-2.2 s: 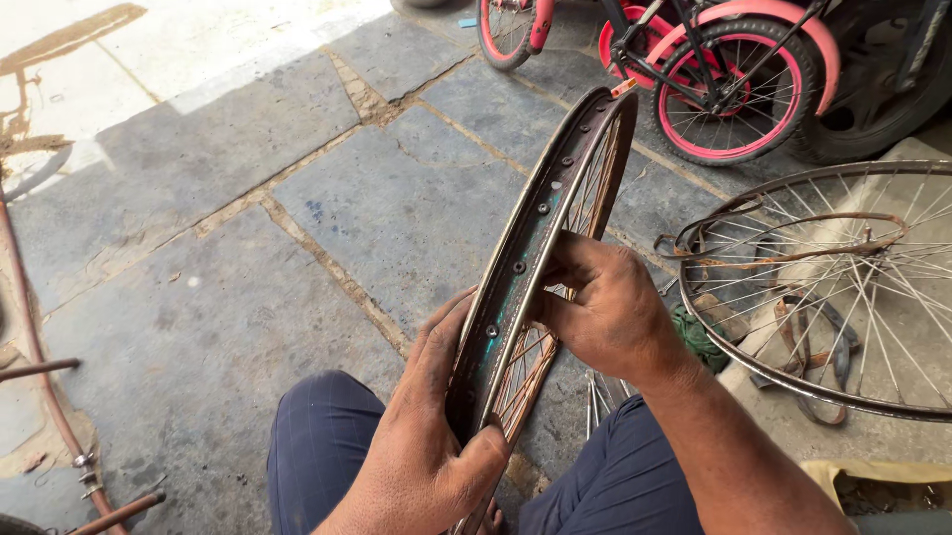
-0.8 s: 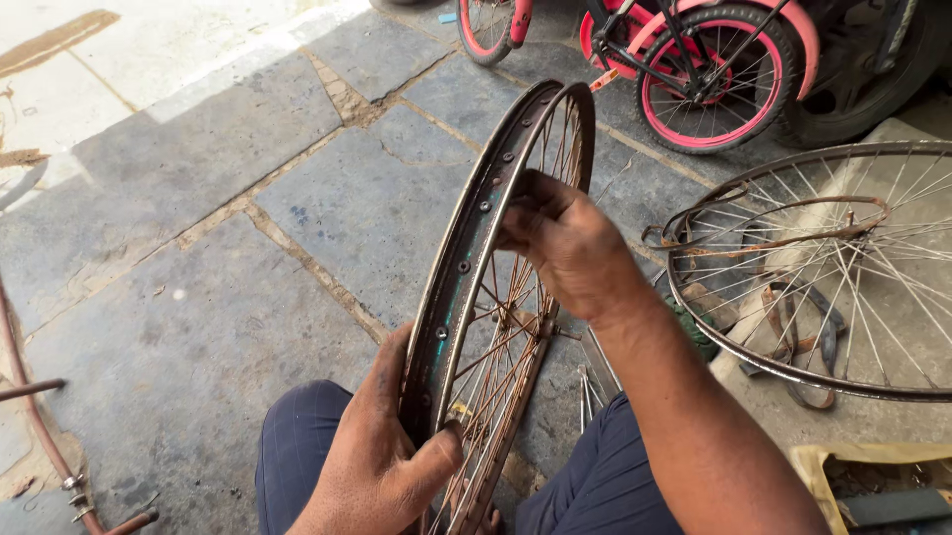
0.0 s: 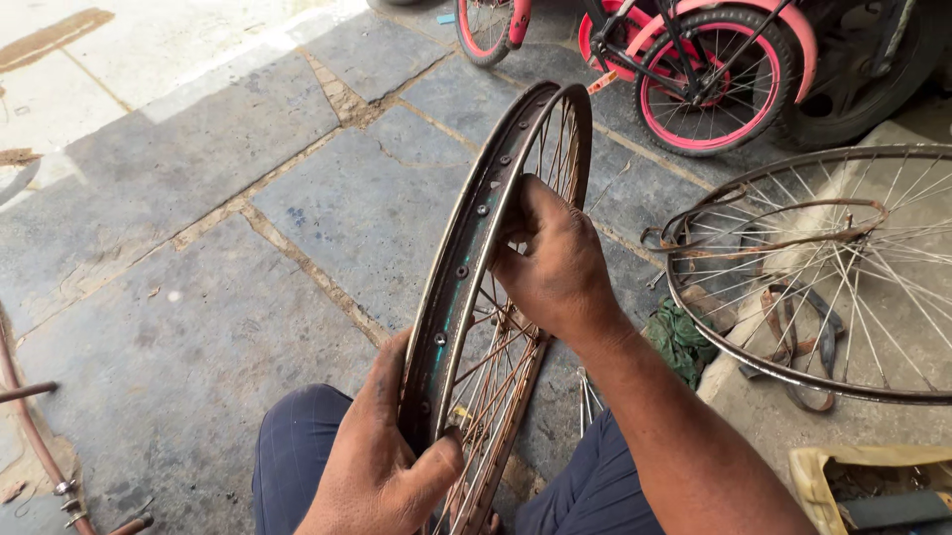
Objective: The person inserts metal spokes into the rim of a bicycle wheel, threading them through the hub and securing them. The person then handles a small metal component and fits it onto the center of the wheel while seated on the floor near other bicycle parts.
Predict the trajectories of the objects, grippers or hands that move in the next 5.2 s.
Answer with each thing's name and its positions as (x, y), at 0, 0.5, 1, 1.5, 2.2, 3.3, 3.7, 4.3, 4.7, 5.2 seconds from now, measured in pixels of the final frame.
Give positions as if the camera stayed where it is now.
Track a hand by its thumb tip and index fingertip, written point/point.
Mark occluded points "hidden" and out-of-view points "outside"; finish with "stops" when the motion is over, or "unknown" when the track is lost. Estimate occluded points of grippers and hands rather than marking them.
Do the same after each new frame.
rusty spoked bicycle wheel with teal-marked rim: (503, 318) (497, 321) (490, 312) (492, 308) (502, 303) (539, 262) (506, 242) (509, 301) (499, 308) (482, 318)
small metal spoke wrench: (518, 248) (496, 276) (475, 302) hidden hidden (590, 197) (538, 291) (500, 280) (490, 298) (476, 321)
left hand: (441, 442)/(435, 333) (471, 443)/(429, 338) (450, 464)/(428, 360) (445, 428)/(389, 314) (448, 442)/(398, 315) (507, 360)/(409, 233) (480, 379)/(479, 308) (459, 407)/(426, 290) (453, 419)/(418, 282) (438, 430)/(391, 289)
right hand: (467, 229)/(490, 207) (487, 232)/(500, 222) (476, 306)/(478, 288) (431, 348)/(426, 306) (433, 330)/(458, 307) (608, 201)/(611, 198) (556, 294)/(556, 286) (496, 286)/(504, 277) (464, 285)/(443, 294) (440, 335)/(447, 292)

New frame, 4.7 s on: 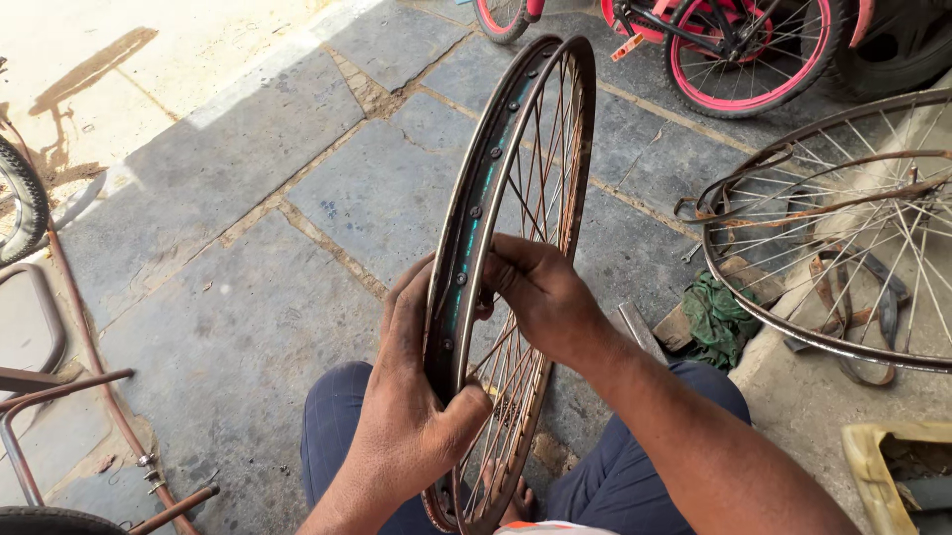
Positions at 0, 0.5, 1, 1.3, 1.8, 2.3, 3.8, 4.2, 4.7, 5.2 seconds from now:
rusty spoked bicycle wheel with teal-marked rim: (513, 285) (496, 295) (490, 283) (494, 276) (491, 278) (493, 272) (494, 251) (498, 260) (515, 269) (506, 271)
small metal spoke wrench: (504, 275) (490, 298) (459, 283) (455, 289) (449, 300) (443, 312) (425, 325) hidden hidden hidden
left hand: (467, 393)/(432, 262) (454, 403)/(406, 269) (398, 329)/(406, 273) (398, 321)/(409, 272) (406, 321)/(414, 274) (403, 304)/(399, 265) (398, 237)/(411, 208) (412, 227)/(421, 200) (483, 327)/(464, 229) (457, 330)/(433, 198)
right hand: (478, 264)/(460, 274) (455, 313)/(460, 271) (468, 282)/(462, 267) (470, 311)/(470, 296) (441, 359)/(430, 304) (429, 328)/(435, 298) (426, 357)/(407, 322) (444, 309)/(433, 287) (529, 179)/(528, 171) (494, 235)/(480, 222)

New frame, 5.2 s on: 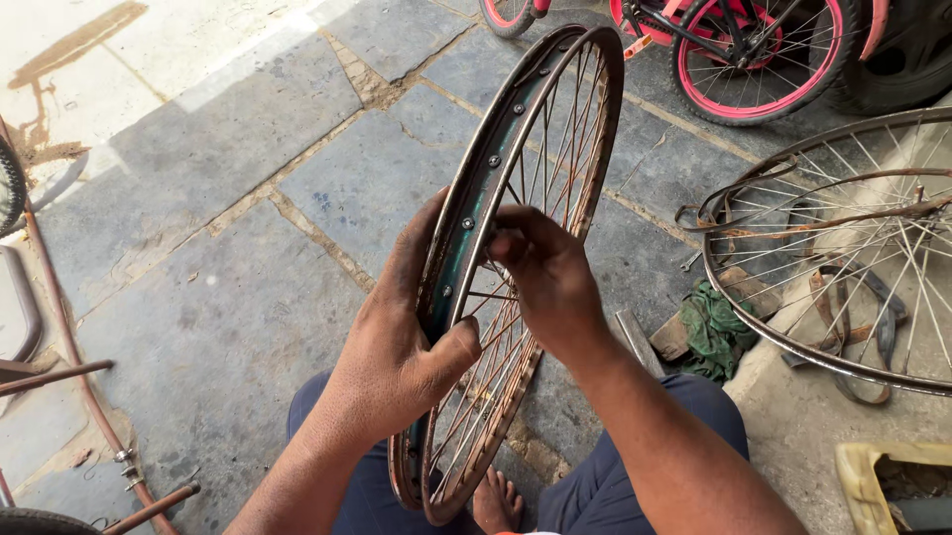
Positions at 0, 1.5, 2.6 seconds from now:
rusty spoked bicycle wheel with teal-marked rim: (509, 276) (488, 280) (485, 292)
left hand: (458, 338)/(436, 198) (414, 272)/(404, 214) (420, 273)/(415, 219)
right hand: (497, 238)/(483, 224) (462, 297)/(461, 283) (451, 291)/(457, 301)

